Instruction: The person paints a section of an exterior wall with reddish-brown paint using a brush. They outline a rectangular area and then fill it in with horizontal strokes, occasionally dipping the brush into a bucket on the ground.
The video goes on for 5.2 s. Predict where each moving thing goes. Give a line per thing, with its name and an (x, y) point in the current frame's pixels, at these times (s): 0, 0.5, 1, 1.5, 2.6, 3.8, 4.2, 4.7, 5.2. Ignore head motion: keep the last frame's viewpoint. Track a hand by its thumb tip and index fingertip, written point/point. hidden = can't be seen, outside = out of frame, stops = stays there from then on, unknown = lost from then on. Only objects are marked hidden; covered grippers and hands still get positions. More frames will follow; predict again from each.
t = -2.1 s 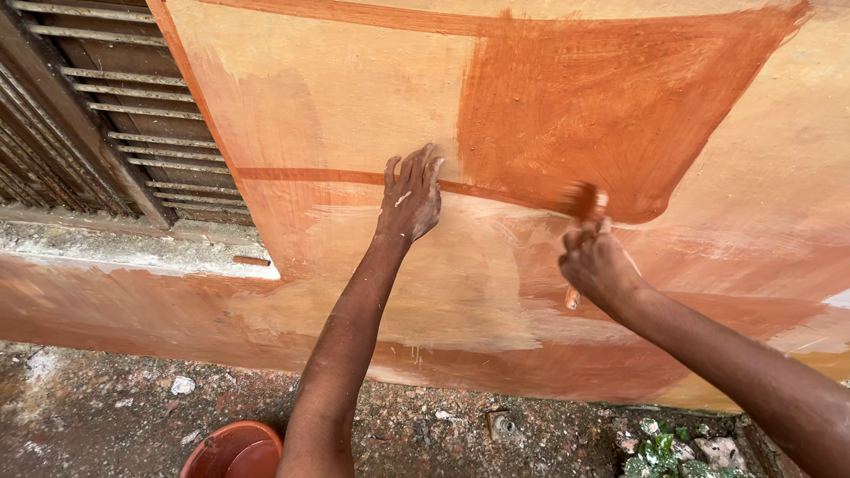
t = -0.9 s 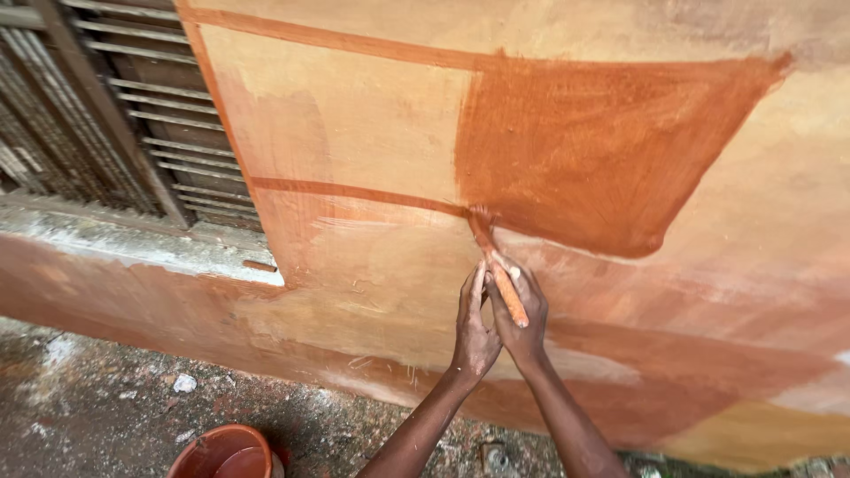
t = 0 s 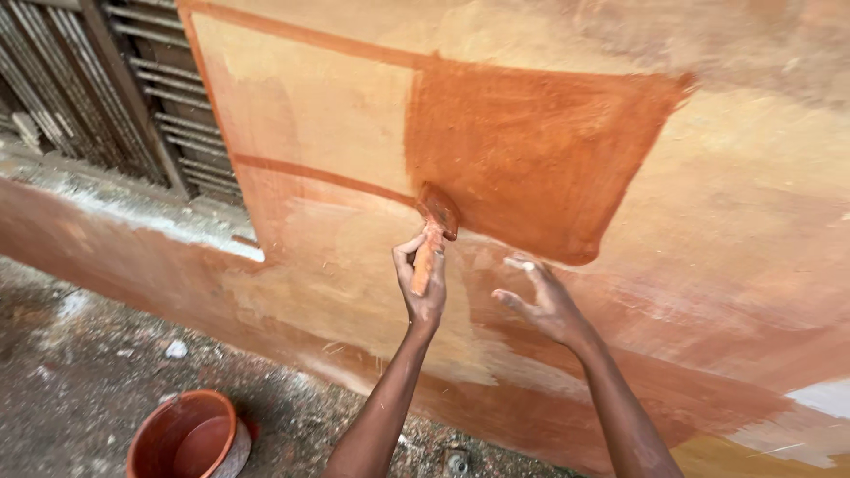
wide paintbrush with orange handle: (432, 234) (582, 244) (435, 159) (313, 116) (326, 106) (323, 107) (205, 81) (404, 115) (292, 103)
left hand: (442, 242)/(428, 234) (564, 291)/(588, 274) (429, 207)/(439, 184) (331, 172)/(332, 139) (337, 155)/(344, 127) (320, 148)/(325, 125) (231, 130)/(219, 96) (399, 164)/(407, 140) (314, 156)/(311, 122)
right hand: (495, 297)/(508, 257) (659, 216)/(664, 208) (579, 196)/(584, 192) (505, 153)/(515, 151) (418, 150)/(445, 105) (417, 152)/(412, 64) (416, 153)/(409, 68) (481, 139)/(479, 54) (481, 154)/(485, 54)

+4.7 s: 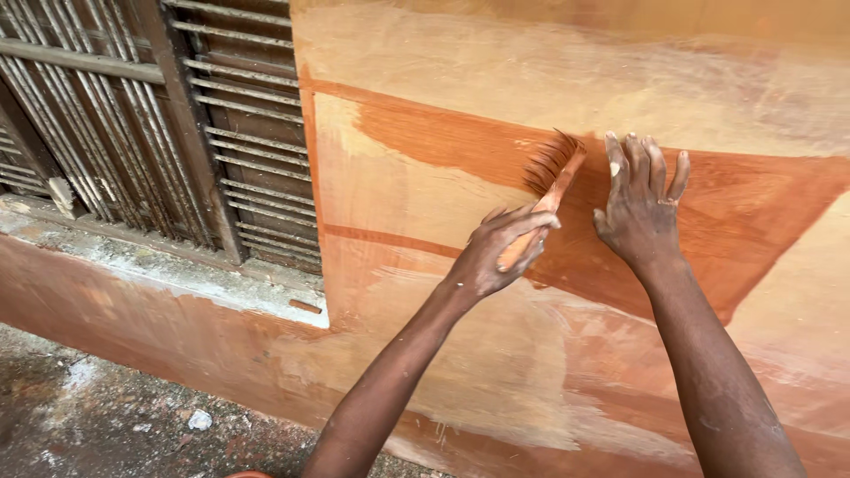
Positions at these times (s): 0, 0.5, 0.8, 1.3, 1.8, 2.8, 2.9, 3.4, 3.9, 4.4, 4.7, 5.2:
wide paintbrush with orange handle: (549, 198) (429, 186) (542, 205) (457, 185) (354, 159) (279, 147) (279, 153) (329, 159) (361, 162) (400, 170) (433, 191) (518, 248)
left hand: (541, 245)/(552, 223) (446, 236)/(449, 204) (546, 251)/(556, 228) (453, 220)/(459, 195) (356, 189)/(355, 171) (284, 195)/(289, 165) (290, 200)/(294, 167) (329, 198)/(333, 178) (359, 205)/(365, 183) (404, 226)/(410, 172) (421, 226)/(420, 184) (442, 245)/(414, 179)
right hand: (597, 212)/(613, 137) (596, 226)/(616, 137) (604, 228)/(609, 138) (603, 224)/(611, 135) (572, 215)/(612, 129) (450, 196)/(453, 114) (452, 195)/(453, 114) (453, 197)/(455, 120) (416, 205)/(446, 112) (357, 221)/(403, 162) (437, 224)/(442, 197) (518, 266)/(538, 251)

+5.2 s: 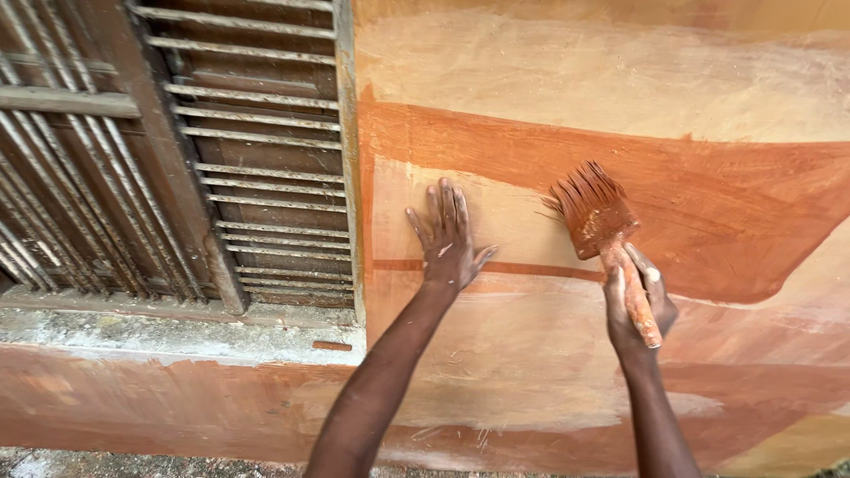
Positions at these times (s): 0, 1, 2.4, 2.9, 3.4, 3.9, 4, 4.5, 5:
wide paintbrush with orange handle: (611, 248) (608, 254) (658, 220) (767, 227) (668, 210) (782, 217) (810, 224) (637, 211) (772, 212)
left hand: (495, 254)/(456, 189) (509, 250)/(439, 182) (508, 254)/(438, 180) (480, 226)/(458, 161) (478, 174)/(528, 115) (483, 218)/(526, 123) (474, 202)/(527, 121) (473, 183)/(531, 115) (470, 176)/(534, 116)
right hand: (616, 267)/(634, 249) (605, 280)/(619, 256) (661, 239)/(668, 220) (811, 230)/(801, 226) (687, 236)/(687, 214) (800, 241)/(804, 227) (809, 247)/(817, 235) (643, 252)/(645, 233) (776, 244)/(786, 235)

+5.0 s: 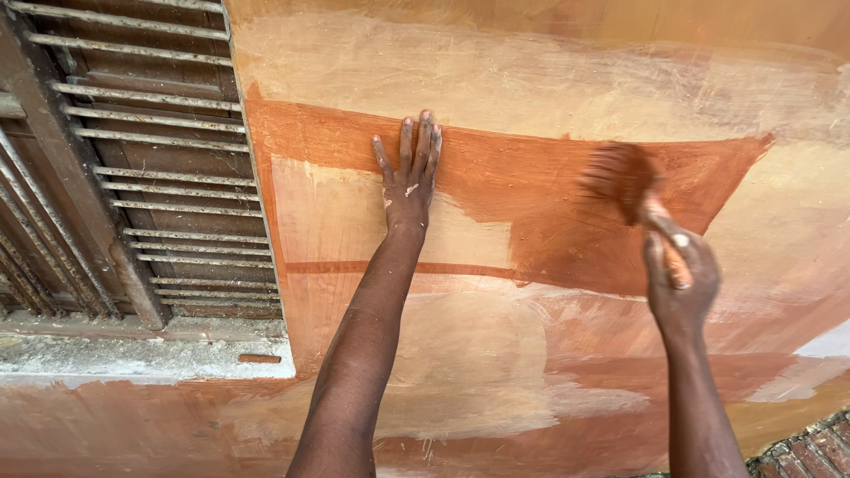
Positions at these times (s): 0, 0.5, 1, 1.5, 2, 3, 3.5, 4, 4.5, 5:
wide paintbrush with orange handle: (648, 210) (540, 205) (610, 212) (548, 213) (623, 209) (602, 208) (702, 197) (783, 204) (698, 255) (708, 237)
left hand: (385, 182)/(437, 124) (386, 181)/(434, 124) (386, 180)/(434, 124) (381, 182)/(430, 124) (386, 181)/(433, 123) (391, 177)/(425, 120) (427, 208)/(402, 113) (571, 228)/(596, 141) (562, 246)/(588, 162) (561, 246)/(586, 175)
right hand: (651, 238)/(661, 230) (528, 242)/(526, 228) (613, 243)/(614, 231) (545, 248)/(545, 236) (629, 238)/(631, 231) (623, 246)/(622, 234) (722, 223)/(721, 211) (754, 245)/(761, 234) (713, 285)/(702, 275) (715, 282)/(706, 268)

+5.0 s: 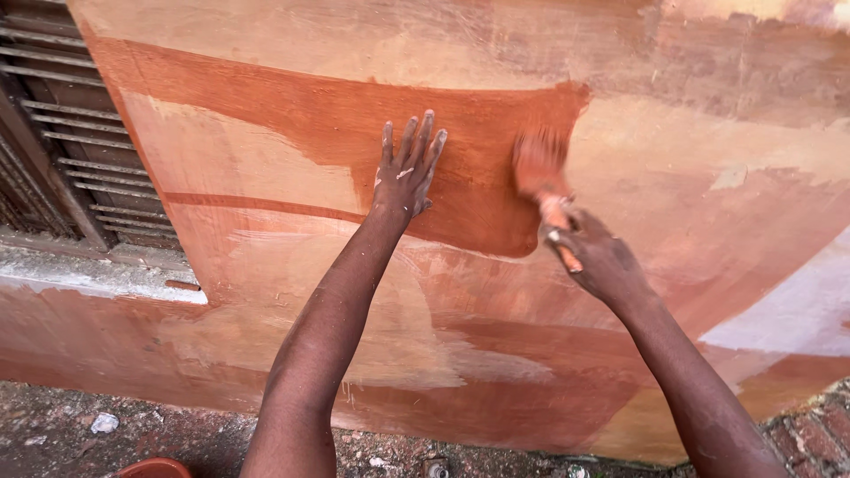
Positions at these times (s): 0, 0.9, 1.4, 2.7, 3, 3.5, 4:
wide paintbrush with orange handle: (551, 202) (549, 230) (556, 179) (277, 120) (235, 129) (353, 138) (259, 121)
left hand: (429, 205)/(444, 131) (443, 223)/(466, 156) (447, 232)/(460, 162) (282, 150)/(279, 124) (247, 156)/(235, 130) (372, 171)/(362, 146) (255, 158)/(256, 126)
right hand: (551, 249)/(548, 235) (549, 271)/(540, 258) (555, 218)/(556, 201) (407, 179)/(424, 131) (411, 167)/(420, 68) (418, 172)/(419, 74) (418, 170)/(419, 71)

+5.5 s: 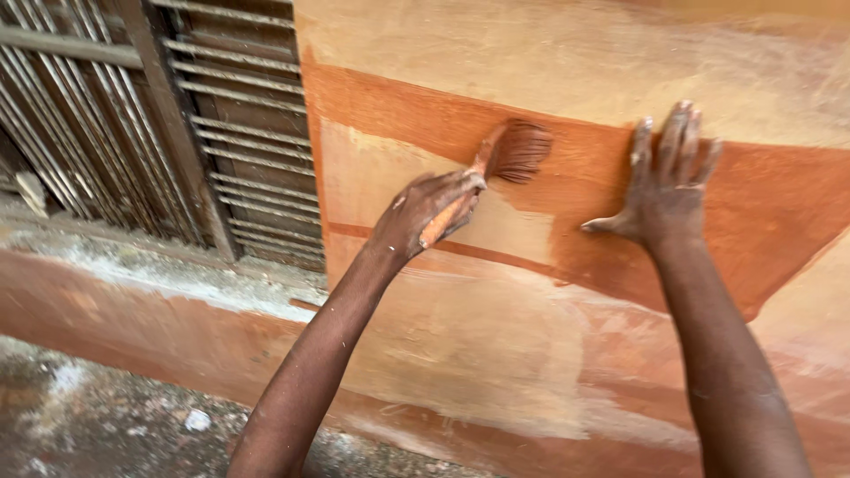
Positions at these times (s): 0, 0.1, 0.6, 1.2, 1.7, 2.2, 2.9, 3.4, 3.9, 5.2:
wide paintbrush with orange handle: (478, 174) (443, 166) (301, 157) (349, 158) (381, 163) (341, 151) (348, 158) (477, 177) (382, 156) (337, 149)
left hand: (470, 205)/(478, 178) (434, 201)/(444, 171) (302, 197)/(308, 151) (328, 191)/(346, 153) (373, 228)/(390, 179) (351, 192)/(369, 167) (364, 192)/(372, 161) (462, 192)/(466, 171) (396, 197)/(404, 158) (342, 185)/(359, 153)
right hand: (581, 232)/(647, 119) (587, 231)/(656, 119) (511, 179)/(529, 183) (449, 202)/(468, 104) (453, 203)/(473, 99) (518, 198)/(540, 98) (555, 198)/(574, 92) (559, 199)/(574, 94) (551, 201)/(567, 100) (543, 201)/(577, 96)

